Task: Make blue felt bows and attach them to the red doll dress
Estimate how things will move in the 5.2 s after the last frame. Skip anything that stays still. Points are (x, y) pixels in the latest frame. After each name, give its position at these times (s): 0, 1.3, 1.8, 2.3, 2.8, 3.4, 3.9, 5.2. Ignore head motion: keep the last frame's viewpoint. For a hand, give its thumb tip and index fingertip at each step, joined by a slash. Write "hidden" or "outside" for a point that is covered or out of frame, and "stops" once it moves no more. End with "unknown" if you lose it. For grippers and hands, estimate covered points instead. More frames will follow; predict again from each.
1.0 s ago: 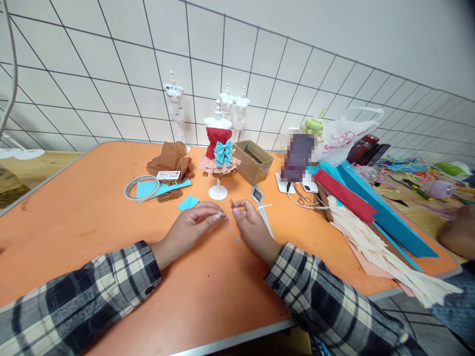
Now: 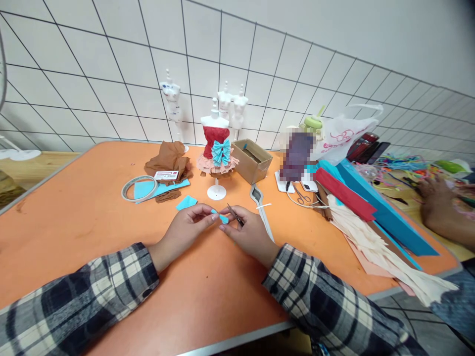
right hand: (221, 225)/(221, 214) (228, 219)/(228, 217) (227, 219)/(229, 219) (223, 221)/(229, 233) (223, 221)/(229, 232) (220, 221)/(228, 233) (234, 219)/(235, 215) (224, 222)/(224, 221)

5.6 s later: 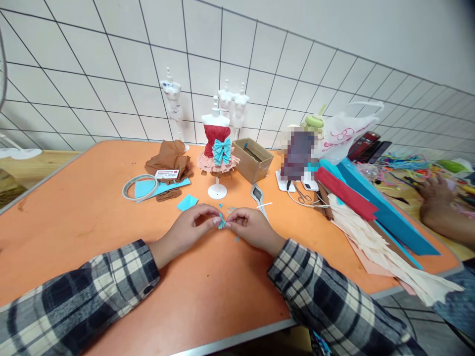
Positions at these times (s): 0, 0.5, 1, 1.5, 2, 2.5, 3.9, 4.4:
small blue felt bow: (222, 222) (224, 229) (224, 232) (224, 232) (220, 220) (220, 221) (222, 219) (223, 223)
left hand: (221, 219)/(221, 221) (224, 225)/(226, 230) (224, 225)/(226, 233) (223, 225)/(227, 232) (220, 216)/(220, 224) (221, 218)/(223, 222) (225, 223)/(223, 223) (220, 220)/(219, 223)
right hand: (225, 225)/(226, 226) (225, 226)/(225, 218) (224, 227)/(223, 224) (224, 226)/(223, 224) (226, 222)/(228, 223) (223, 224)/(227, 226) (227, 220)/(228, 222) (231, 219)/(228, 213)

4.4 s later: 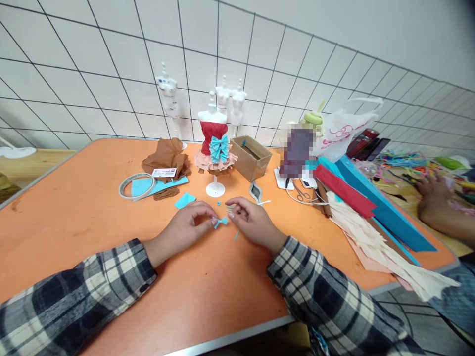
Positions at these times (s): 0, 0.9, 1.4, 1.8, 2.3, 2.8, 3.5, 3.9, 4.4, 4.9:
small blue felt bow: (221, 222) (219, 208) (223, 211) (210, 198) (215, 205) (223, 210) (216, 203) (221, 207) (222, 210) (225, 212)
left hand: (218, 219)/(217, 222) (217, 208)/(216, 211) (218, 212)/(218, 213) (207, 200)/(207, 201) (213, 204)/(212, 206) (218, 211)/(217, 212) (212, 203)/(211, 205) (216, 208)/(215, 210) (217, 211)/(217, 212) (218, 214)/(219, 214)
right hand: (229, 218)/(226, 211) (223, 216)/(226, 218) (223, 215)/(232, 211) (221, 233)/(222, 232) (217, 227)/(218, 230) (222, 211)/(222, 216) (219, 234)/(218, 233) (225, 217)/(226, 218) (223, 217)/(229, 212) (223, 215)/(225, 209)

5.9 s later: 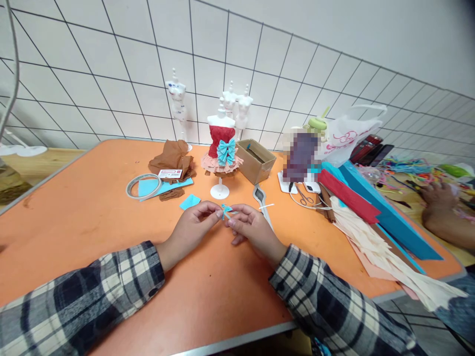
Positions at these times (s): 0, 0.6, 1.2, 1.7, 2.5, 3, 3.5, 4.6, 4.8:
small blue felt bow: (226, 211) (228, 233) (229, 225) (228, 225) (226, 236) (226, 232) (226, 214) (220, 210) (220, 210)
black thread snips: (236, 210) (236, 210) (236, 210) (236, 210) (236, 210) (236, 210) hidden (236, 221) (238, 220)
left hand: (224, 213)/(223, 217) (227, 231)/(224, 236) (224, 227)/(224, 231) (224, 227)/(225, 230) (228, 231)/(225, 237) (228, 228)/(224, 234) (229, 218)/(228, 220) (219, 211)/(216, 215) (219, 212)/(217, 217)
right hand: (228, 221)/(229, 213) (228, 228)/(227, 230) (231, 220)/(231, 221) (228, 228)/(228, 229) (227, 237)/(228, 236) (228, 231)/(229, 228) (233, 218)/(232, 218) (229, 225)/(230, 215) (229, 224)/(228, 214)

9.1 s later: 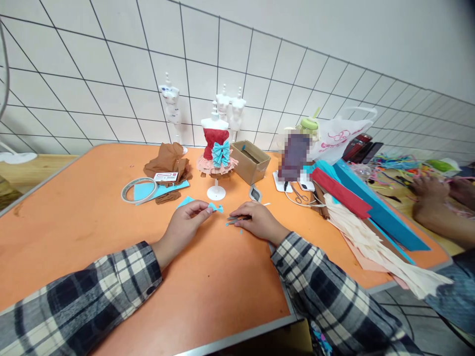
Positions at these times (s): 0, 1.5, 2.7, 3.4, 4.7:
small blue felt bow: (215, 208) (194, 201) (204, 208) (205, 211) (211, 213)
black thread snips: (237, 219) hidden (229, 194) stops
left hand: (216, 208)/(214, 212) (192, 202)/(196, 206) (200, 208)/(202, 214) (202, 210)/(204, 216) (209, 217)/(210, 224)
right hand: (235, 223)/(231, 216) (219, 210)/(220, 212) (256, 153)/(256, 156) (231, 191)/(224, 191) (217, 212)/(214, 215)

